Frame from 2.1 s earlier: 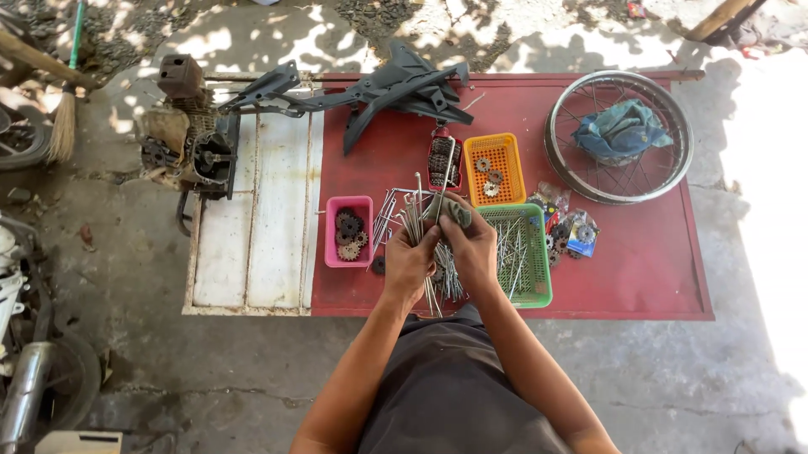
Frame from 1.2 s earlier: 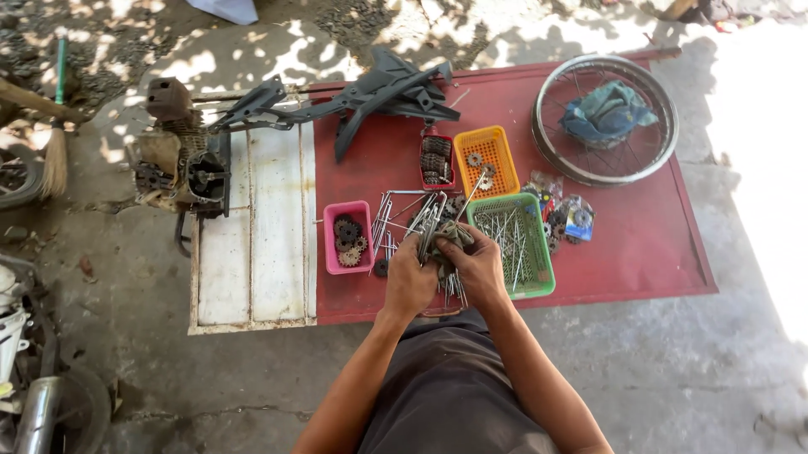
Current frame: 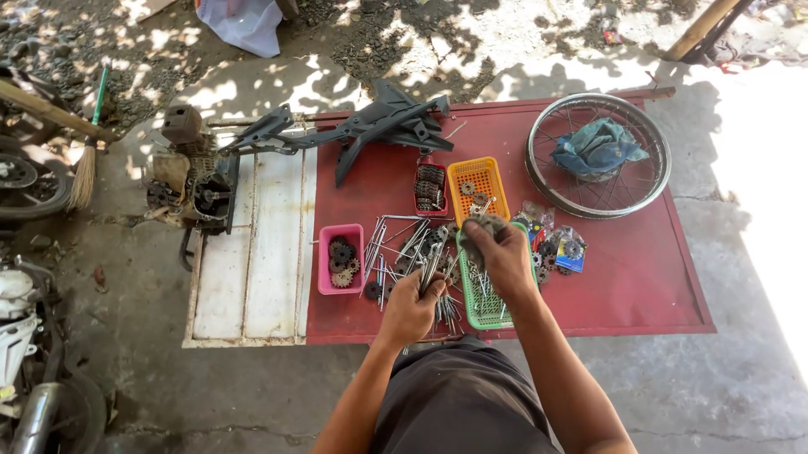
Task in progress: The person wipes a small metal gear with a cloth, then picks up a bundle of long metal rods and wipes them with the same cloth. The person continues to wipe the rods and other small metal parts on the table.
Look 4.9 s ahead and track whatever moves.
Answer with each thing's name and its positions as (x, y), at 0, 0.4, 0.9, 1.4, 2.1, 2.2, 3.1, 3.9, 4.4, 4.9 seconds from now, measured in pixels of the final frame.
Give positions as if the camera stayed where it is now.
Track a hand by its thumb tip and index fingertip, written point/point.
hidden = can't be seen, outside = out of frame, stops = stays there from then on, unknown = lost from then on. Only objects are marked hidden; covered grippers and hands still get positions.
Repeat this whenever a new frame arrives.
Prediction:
bundle of long metal spokes: (427, 274) (392, 256) (420, 271) (448, 267) (423, 269) (411, 261) (422, 299) (451, 296) (406, 285) (395, 272)
dirty grey-green cloth: (481, 233) (439, 250) (486, 232) (485, 264) (468, 256) (447, 266) (471, 295) (478, 287) (459, 259) (424, 278)
left hand: (442, 284)/(449, 292) (415, 280)/(413, 279) (431, 289)/(436, 295) (480, 273)/(478, 283) (459, 284)/(452, 280) (449, 278)/(440, 279) (441, 324)/(437, 324) (470, 307)/(475, 310) (417, 300)/(422, 306) (414, 294)/(414, 292)
right hand: (469, 225)/(470, 232) (426, 243)/(426, 248) (471, 220)/(472, 223) (472, 265)/(470, 259) (454, 251)/(453, 248) (431, 267)/(433, 259) (456, 286)/(457, 287) (464, 289)/(463, 283) (446, 249)/(448, 251) (410, 278)/(414, 276)

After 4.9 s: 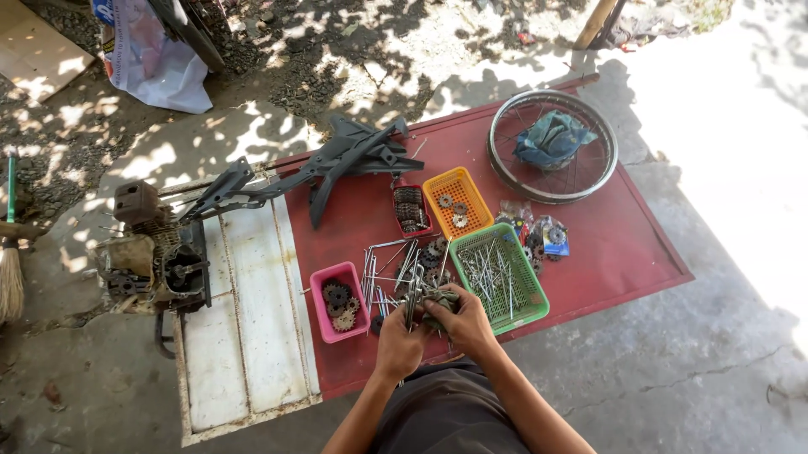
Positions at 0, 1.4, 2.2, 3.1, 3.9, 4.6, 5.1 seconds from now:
bundle of long metal spokes: (410, 305) (447, 298) (412, 319) (477, 304) (434, 296) (395, 319) (420, 304)
dirty grey-green cloth: (441, 304) (479, 273) (447, 290) (526, 288) (464, 274) (426, 295) (480, 263)
left hand: (435, 323)/(435, 320) (475, 308)/(472, 312) (427, 337)/(431, 335) (491, 303)/(494, 315) (437, 294)/(454, 300) (399, 314)/(417, 326) (433, 301)/(444, 308)
right hand: (427, 307)/(430, 304) (469, 275)/(467, 275) (435, 291)/(433, 283) (518, 291)/(522, 286) (453, 263)/(455, 271) (419, 282)/(419, 286) (475, 256)/(467, 236)

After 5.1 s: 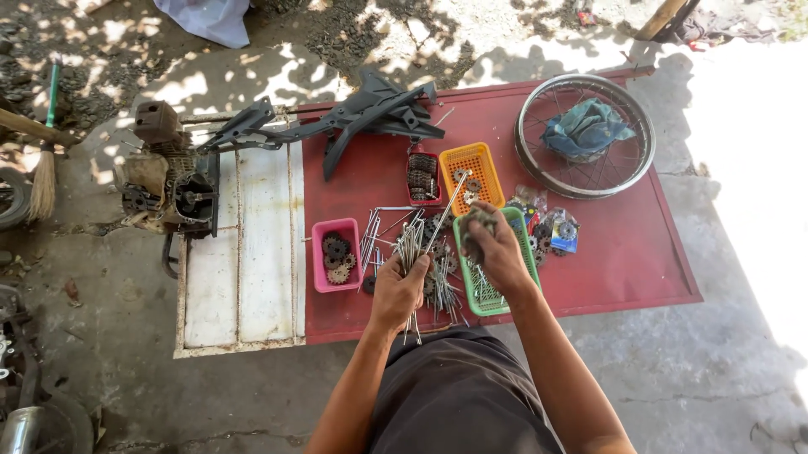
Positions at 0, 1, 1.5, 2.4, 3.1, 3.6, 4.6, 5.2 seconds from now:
bundle of long metal spokes: (409, 259) (428, 266) (380, 292) (432, 284) (446, 294) (368, 282) (442, 275) (453, 298)
dirty grey-green cloth: (476, 231) (459, 258) (454, 255) (505, 231) (494, 231) (419, 258) (482, 252) (475, 254)
left hand: (422, 258)/(431, 267) (458, 271)/(455, 279) (409, 304)/(409, 310) (459, 297)/(462, 297) (465, 305)/(466, 304) (408, 302)/(399, 299) (472, 290)/(472, 290) (477, 299)/(476, 302)
right hand: (473, 223)/(469, 203) (443, 267)/(445, 258) (453, 239)/(446, 250) (506, 221)/(493, 231) (481, 224)/(481, 239) (397, 254)/(404, 259) (466, 248)/(472, 260) (464, 252)/(462, 258)

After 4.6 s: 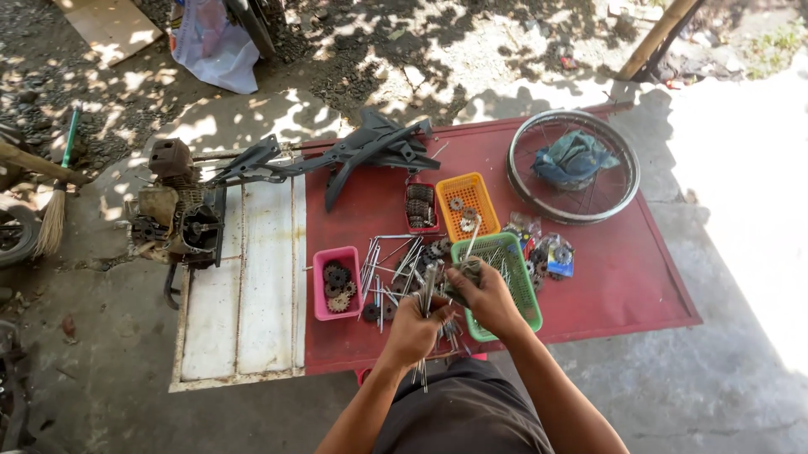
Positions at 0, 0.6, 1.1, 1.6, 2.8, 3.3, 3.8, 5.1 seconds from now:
bundle of long metal spokes: (425, 300) (438, 323) (374, 322) (363, 311) (472, 317) (453, 312) (426, 322) (412, 282)
dirty grey-green cloth: (463, 277) (458, 280) (390, 304) (431, 264) (506, 294) (513, 304) (472, 270) (449, 278)
left hand: (455, 314)/(454, 314) (461, 324)/(461, 327) (400, 325)/(398, 324) (386, 325)/(384, 326) (496, 316)/(499, 317) (455, 308)/(469, 309) (430, 309)/(443, 324) (439, 287)/(442, 290)
right hand: (448, 273)/(453, 285) (447, 278)/(446, 284) (381, 307)/(386, 312) (421, 255)/(421, 268) (487, 294)/(491, 304) (503, 302)/(511, 309) (453, 259)/(455, 264) (442, 283)/(443, 273)

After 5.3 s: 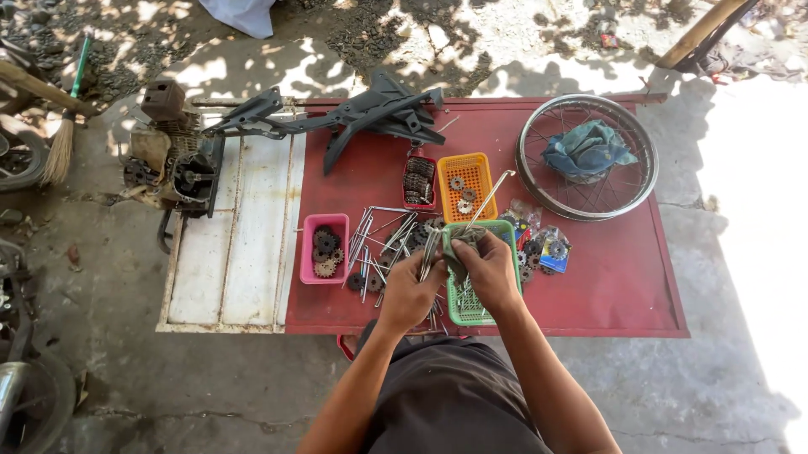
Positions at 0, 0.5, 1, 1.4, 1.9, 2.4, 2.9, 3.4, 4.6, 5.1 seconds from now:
bundle of long metal spokes: (427, 259) (417, 277) (350, 287) (319, 266) (374, 298) (422, 260) (417, 278) (340, 242) (421, 262) (407, 277)
dirty grey-green cloth: (462, 246) (447, 269) (423, 218) (365, 253) (448, 225) (456, 253) (466, 191) (372, 245) (449, 262) (467, 200)
left hand: (443, 263)/(452, 272) (440, 288)/(442, 295) (366, 297)/(368, 304) (347, 283)/(339, 283) (381, 311)/(380, 320) (449, 280)/(447, 275) (431, 294)/(439, 292) (364, 267)/(360, 258) (445, 286)/(444, 282) (422, 294)/(428, 294)
right hand: (456, 243)/(457, 240) (435, 273)/(435, 267) (420, 213)/(416, 209) (356, 249)/(358, 239) (452, 212)/(447, 208) (447, 254)/(443, 249) (465, 185)/(460, 178) (359, 246)/(360, 238) (437, 267)/(434, 264) (464, 197)/(455, 194)

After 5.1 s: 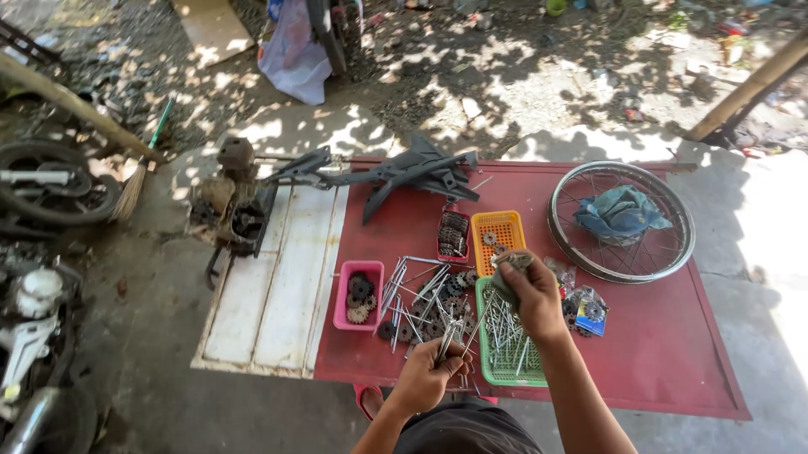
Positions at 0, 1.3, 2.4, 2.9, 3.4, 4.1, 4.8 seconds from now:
bundle of long metal spokes: (446, 343) (452, 325) (411, 321) (428, 340) (455, 332) (440, 335) (407, 330)
dirty grey-green cloth: (509, 271) (522, 282) (453, 298) (496, 300) (516, 285) (495, 267) (439, 336)
left hand: (460, 363)/(467, 363) (480, 351)/(475, 347) (433, 351)/(419, 347) (437, 364)/(443, 365) (486, 354)/(482, 347) (457, 349)/(465, 351) (431, 356)/(424, 351)
right hand: (505, 268)/(496, 264) (511, 278)/(506, 280) (442, 294)/(440, 295) (484, 298)/(481, 298) (508, 278)/(503, 289) (488, 266)/(483, 265) (426, 335)/(426, 337)

